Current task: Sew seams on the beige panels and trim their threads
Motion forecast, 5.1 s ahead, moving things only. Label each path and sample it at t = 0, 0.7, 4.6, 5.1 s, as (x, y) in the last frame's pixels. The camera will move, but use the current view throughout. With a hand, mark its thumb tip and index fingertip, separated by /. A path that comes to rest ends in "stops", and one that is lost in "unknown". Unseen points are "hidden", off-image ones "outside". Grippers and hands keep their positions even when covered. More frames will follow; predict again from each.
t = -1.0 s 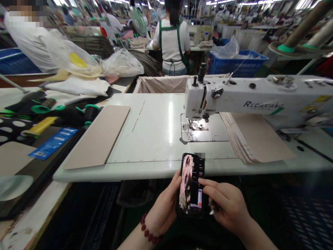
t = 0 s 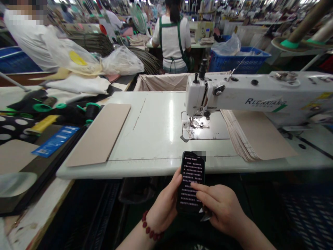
black smartphone: (192, 183) (190, 182) (137, 127) (137, 126)
beige fabric panel: (263, 133) (263, 133) (265, 143) (192, 157)
thread snips: (206, 217) (218, 230) hidden hidden
left hand: (179, 176)/(185, 165) (179, 174)/(185, 163) (138, 123)/(130, 122) (196, 167)/(202, 149)
right hand: (207, 205)/(196, 197) (213, 212)/(205, 207) (266, 179)/(252, 166) unknown

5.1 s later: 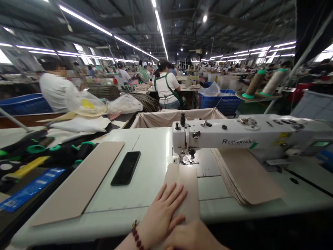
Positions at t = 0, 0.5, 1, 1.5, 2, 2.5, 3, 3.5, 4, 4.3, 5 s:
beige fabric panel: (180, 205) (172, 205) (169, 200) (168, 195) (168, 196) (168, 190) (167, 180) (168, 166) (167, 155) (167, 150) (167, 143)
thread snips: hidden (186, 189) (185, 183) (184, 181) stops
left hand: (186, 219)/(190, 193) (173, 209)/(174, 186) (172, 191)/(174, 174) (172, 186)/(174, 169) (172, 186)/(174, 170) (171, 185)/(174, 171) (171, 185)/(175, 172) (171, 185)/(175, 172) (173, 189)/(177, 173) (175, 187)/(178, 170) unknown

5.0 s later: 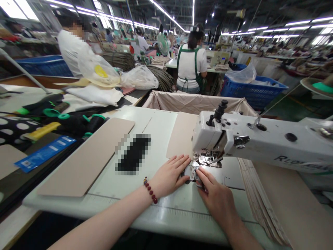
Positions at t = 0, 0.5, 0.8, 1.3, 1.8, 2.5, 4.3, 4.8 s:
beige fabric panel: (183, 134) (184, 134) (183, 134) (184, 134) (159, 206) (163, 231) (91, 154) (91, 154)
beige fabric panel: (299, 208) (299, 208) (299, 208) (299, 208) (299, 208) (299, 208) (200, 227) (172, 212)
thread snips: (199, 183) (199, 183) (200, 184) (201, 185) (209, 197) outside hidden (200, 182)
right hand: (202, 185)/(197, 170) (203, 186)/(197, 170) (203, 186)/(197, 170) (202, 186)/(197, 170) (210, 199)/(205, 189) outside outside (205, 183)/(196, 166)

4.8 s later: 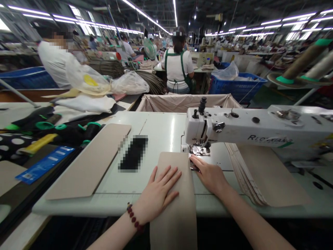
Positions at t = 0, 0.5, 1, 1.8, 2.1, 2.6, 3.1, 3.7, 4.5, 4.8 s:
beige fabric panel: (174, 199) (175, 193) (176, 192) (176, 176) (176, 166) (177, 153) (176, 142) (177, 132) stops
left hand: (178, 192)/(183, 173) (181, 185)/(185, 167) (179, 184)/(185, 167) (179, 184)/(185, 168) (179, 184)/(185, 168) (180, 183)/(185, 168) (184, 179)/(188, 162) (186, 166)/(188, 152) (186, 165)/(188, 150) (186, 165)/(187, 149)

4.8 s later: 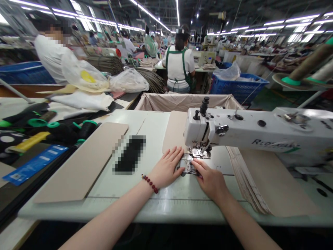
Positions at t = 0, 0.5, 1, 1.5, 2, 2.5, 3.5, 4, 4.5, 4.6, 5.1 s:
beige fabric panel: (177, 131) (165, 179) (164, 207) (170, 210) (171, 210) (172, 213) (89, 159) (87, 159) stops
beige fabric panel: (274, 179) (274, 179) (274, 179) (274, 179) (274, 179) (274, 179) (274, 179) (274, 180) (167, 218) (163, 221) (171, 196)
thread snips: (197, 174) (202, 178) (219, 232) (222, 226) (219, 223) (215, 237) (266, 231) (298, 227) (200, 218) (182, 217) (194, 172)
left hand: (185, 169)/(186, 151) (178, 171)/(175, 155) (168, 213)/(172, 205) (206, 221)/(202, 207) (210, 216)/(211, 220) (199, 203)/(199, 205) (94, 145)/(86, 143) unknown
right hand: (200, 174)/(192, 161) (203, 181)/(198, 175) (214, 233)/(214, 236) (219, 230)/(219, 229) (220, 231)/(221, 235) (204, 233)/(207, 242) unknown

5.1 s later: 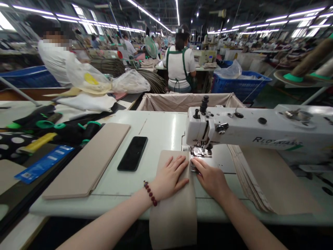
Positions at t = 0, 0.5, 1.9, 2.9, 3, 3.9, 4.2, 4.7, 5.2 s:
beige fabric panel: (173, 194) (174, 195) (175, 175) (177, 148) (177, 146) (178, 133) stops
left hand: (189, 182)/(191, 162) (183, 177)/(187, 160) (181, 172)/(186, 161) (182, 173)/(186, 161) (182, 173)/(186, 161) (183, 169)/(184, 153) (183, 169)/(184, 153) (183, 168)/(183, 152) (183, 168)/(181, 151)

